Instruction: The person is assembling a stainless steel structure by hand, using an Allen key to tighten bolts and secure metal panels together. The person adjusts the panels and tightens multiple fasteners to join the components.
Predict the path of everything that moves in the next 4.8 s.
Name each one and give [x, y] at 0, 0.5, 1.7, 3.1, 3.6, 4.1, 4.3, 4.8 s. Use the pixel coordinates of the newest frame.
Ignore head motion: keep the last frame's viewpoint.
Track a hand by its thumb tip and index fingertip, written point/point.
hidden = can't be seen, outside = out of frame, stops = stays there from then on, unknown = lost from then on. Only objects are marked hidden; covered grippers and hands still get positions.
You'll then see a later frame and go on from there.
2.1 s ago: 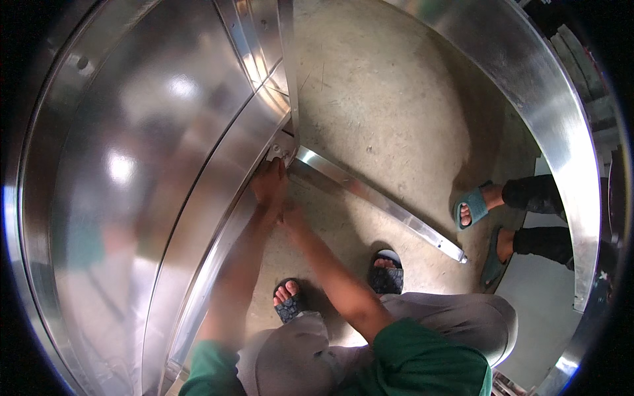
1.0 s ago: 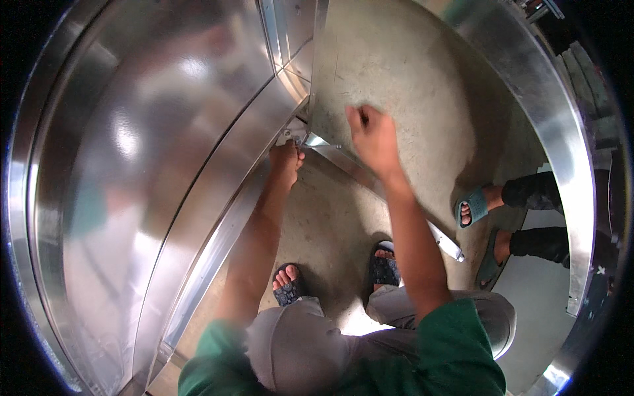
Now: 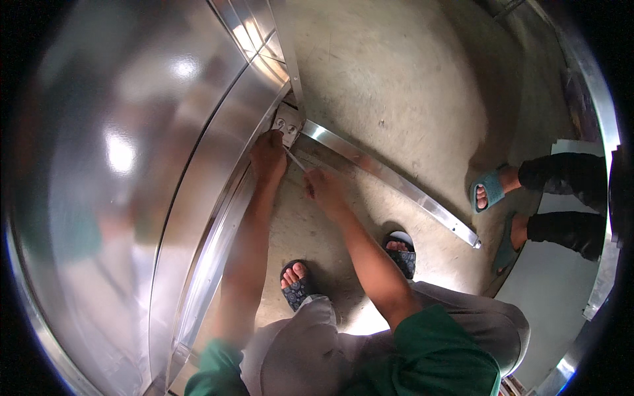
metal Allen key: [294, 159] [295, 172] [309, 139] [326, 188] [309, 170] [290, 150] [275, 151] [276, 144]
left hand: [280, 130]/[281, 131] [285, 139]/[283, 141] [285, 133]/[293, 142] [291, 139]/[288, 136] [306, 156]/[306, 154] [281, 170]/[281, 160] [272, 166]/[273, 153] [270, 160]/[268, 147]
right hand: [309, 167]/[305, 183] [300, 178]/[302, 185] [329, 135]/[332, 145] [350, 179]/[348, 189] [337, 167]/[337, 171] [295, 143]/[284, 147] [282, 137]/[270, 142] [282, 134]/[270, 137]

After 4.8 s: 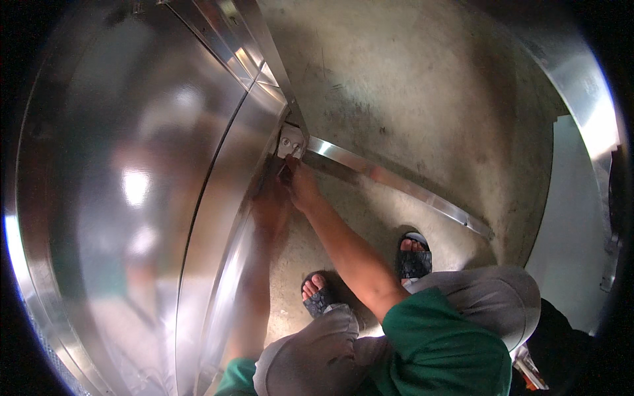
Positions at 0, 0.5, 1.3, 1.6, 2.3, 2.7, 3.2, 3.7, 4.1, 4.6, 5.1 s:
metal Allen key: [285, 165] [286, 167] [293, 181] [291, 175] [282, 179] [278, 230] [286, 246] [284, 243] [273, 191] [278, 171] [278, 166]
steel socket-head bolt: [296, 146] [298, 147] [299, 148] [299, 148] [298, 148] [297, 148] [286, 166] [276, 185] hidden hidden hidden
left hand: [282, 182]/[278, 170] [282, 199]/[280, 186] [282, 198]/[277, 183] [285, 196]/[277, 191] [268, 187]/[266, 181] [252, 232]/[258, 234] [265, 249]/[277, 254] [259, 240]/[272, 246] [259, 191]/[266, 192] [271, 184]/[270, 181] [270, 187]/[268, 182]
right hand: [290, 155]/[279, 160] [292, 155]/[283, 160] [294, 157]/[289, 163] [293, 155]/[288, 160] [287, 153]/[283, 161] [317, 168]/[317, 172] [299, 157]/[299, 147] [284, 181]/[286, 181] [285, 173]/[279, 182] [281, 159]/[274, 162] [281, 160]/[273, 164]

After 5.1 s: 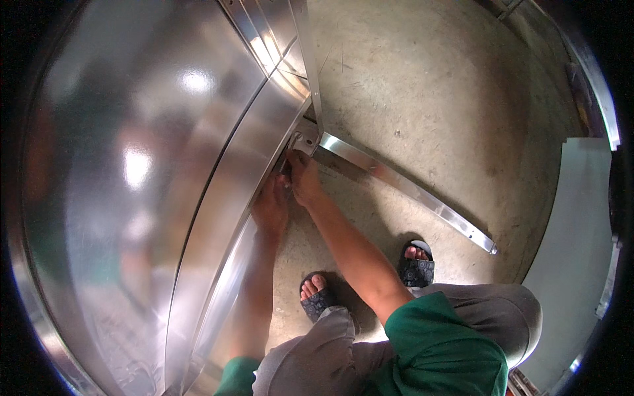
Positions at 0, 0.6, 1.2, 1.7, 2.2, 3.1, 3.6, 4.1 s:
left hand: [278, 180]/[276, 175] [270, 167]/[268, 162] [263, 167]/[271, 166] [275, 178]/[269, 168] [270, 181]/[271, 171] [276, 177]/[270, 174] [267, 164]/[276, 167] [280, 177]/[273, 170]

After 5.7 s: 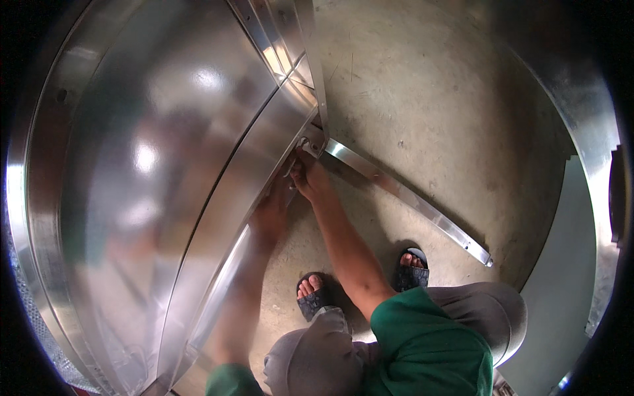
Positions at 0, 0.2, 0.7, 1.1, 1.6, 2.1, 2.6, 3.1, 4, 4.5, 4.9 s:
metal Allen key: [292, 163] [292, 164] [293, 160] [295, 152] [297, 143] [297, 139] [298, 146] [294, 137] [297, 145] stops
left hand: [281, 182]/[273, 169] [283, 179]/[280, 163] [281, 174]/[282, 163] [281, 169]/[282, 168] [272, 159]/[275, 159] [287, 163]/[285, 154] [281, 164]/[273, 158] [281, 170]/[285, 160] [300, 170]/[296, 159] [298, 175]/[295, 157] [283, 170]/[281, 166]
right hand: [300, 148]/[297, 151] [299, 149]/[296, 151] [300, 146]/[295, 145] [299, 145]/[292, 144] [290, 144]/[284, 143] [295, 144]/[288, 143] [298, 151]/[289, 152] [299, 145]/[290, 143] [312, 148]/[304, 144] [307, 148]/[300, 145] [296, 150]/[288, 149]

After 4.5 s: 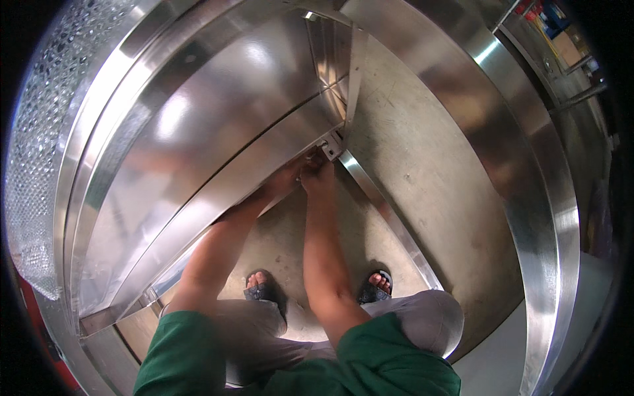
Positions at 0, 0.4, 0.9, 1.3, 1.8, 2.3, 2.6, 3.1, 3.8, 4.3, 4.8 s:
metal Allen key: [315, 148] [313, 148] [311, 146] [312, 147] [315, 148] [309, 157] [314, 146] hidden hidden [307, 137] [310, 134]
left hand: [306, 168]/[309, 153] [295, 159]/[295, 155] [292, 157]/[296, 159] [295, 170]/[296, 157] [300, 158]/[296, 155] [296, 160]/[296, 158] [297, 168]/[293, 158] [279, 151]/[275, 137] [289, 158]/[286, 148] [277, 151]/[275, 150] [290, 162]/[294, 145]
right hand: [321, 149]/[317, 144] [312, 147]/[306, 144] [305, 146]/[298, 142] [309, 146]/[303, 142] [313, 146]/[306, 143] [320, 149]/[310, 148] [316, 147]/[309, 140] [305, 145]/[299, 140] [299, 143]/[290, 138] stops

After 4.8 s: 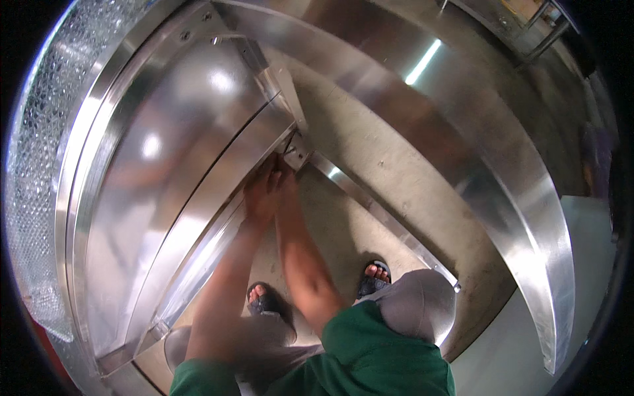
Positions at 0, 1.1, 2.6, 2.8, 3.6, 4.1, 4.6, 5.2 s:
left hand: [272, 175]/[272, 159] [263, 172]/[260, 170] [273, 171]/[270, 162] [272, 171]/[268, 164] [271, 180]/[269, 163] [263, 166]/[264, 168] [266, 169]/[260, 167] [261, 272]/[258, 268]
right hand: [281, 157]/[271, 154] [281, 166]/[278, 163] [281, 155]/[273, 152] [281, 157]/[276, 155] [286, 153]/[278, 154] [281, 157]/[275, 158] [282, 154]/[275, 154] [291, 160]/[298, 153]

